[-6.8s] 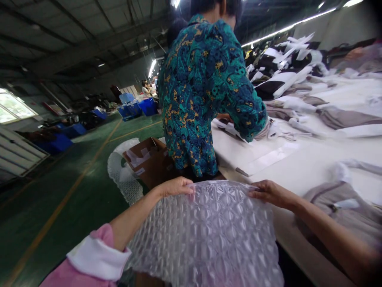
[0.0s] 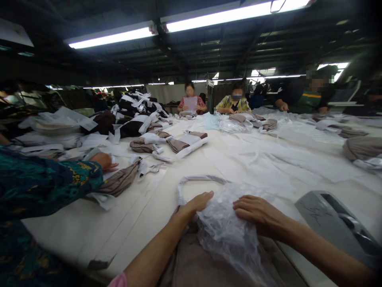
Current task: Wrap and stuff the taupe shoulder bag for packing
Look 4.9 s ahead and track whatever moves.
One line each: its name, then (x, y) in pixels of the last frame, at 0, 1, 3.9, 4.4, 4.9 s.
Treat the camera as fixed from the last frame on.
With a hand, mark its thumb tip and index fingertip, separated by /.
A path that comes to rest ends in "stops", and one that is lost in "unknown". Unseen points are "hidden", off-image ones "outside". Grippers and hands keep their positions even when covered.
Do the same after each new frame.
taupe corduroy shoulder bag: (218, 261) (226, 239) (243, 258) (228, 261) (234, 255)
clear bubble wrap sheet: (230, 227) (223, 187) (226, 226) (228, 223) (228, 218)
left hand: (205, 184)/(210, 186) (206, 228)/(199, 226) (208, 214)/(209, 221) (213, 215)/(214, 222) (219, 232)/(221, 234)
right hand: (243, 217)/(241, 223) (220, 179)/(219, 179) (257, 248)/(244, 242) (258, 242)/(240, 243) (250, 223)/(245, 224)

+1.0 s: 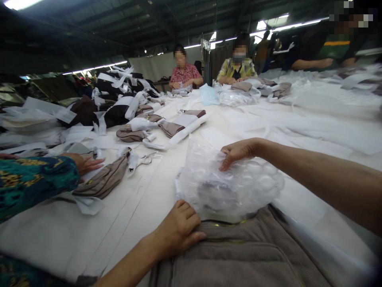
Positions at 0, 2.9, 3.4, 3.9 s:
taupe corduroy shoulder bag: (236, 257) outside outside outside
clear bubble wrap sheet: (227, 182) (235, 236) (238, 235) (236, 225)
left hand: (207, 239)/(199, 233) (209, 217)/(212, 226) (215, 221)/(218, 225) (225, 248)/(228, 246)
right hand: (223, 172)/(221, 171) (285, 281)/(264, 267) (289, 276)/(260, 280) (271, 238)/(263, 236)

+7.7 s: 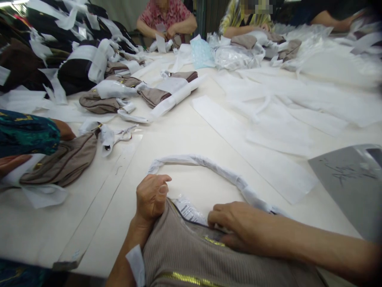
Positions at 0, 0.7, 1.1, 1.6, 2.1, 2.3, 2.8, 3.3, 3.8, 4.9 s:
taupe corduroy shoulder bag: (212, 263) (230, 224) (235, 223) (231, 226) (226, 231) (225, 233) (225, 221) (222, 227) (202, 245) (217, 262)
left hand: (165, 187)/(174, 183) (227, 198)/(217, 179) (224, 204)/(210, 192) (220, 198)/(210, 200) (217, 210)/(206, 211) (216, 219)/(212, 205) (248, 178)/(249, 174) (214, 199)/(208, 205) (166, 204)/(159, 214) (195, 220)/(203, 191)
right hand: (227, 247)/(217, 240) (221, 182)/(219, 186) (241, 189)/(238, 184) (256, 163)/(258, 168) (237, 166)/(245, 166) (245, 164)/(244, 166) (251, 154)/(246, 158) (240, 164)/(243, 161) (222, 217)/(231, 215) (211, 248)/(203, 204)

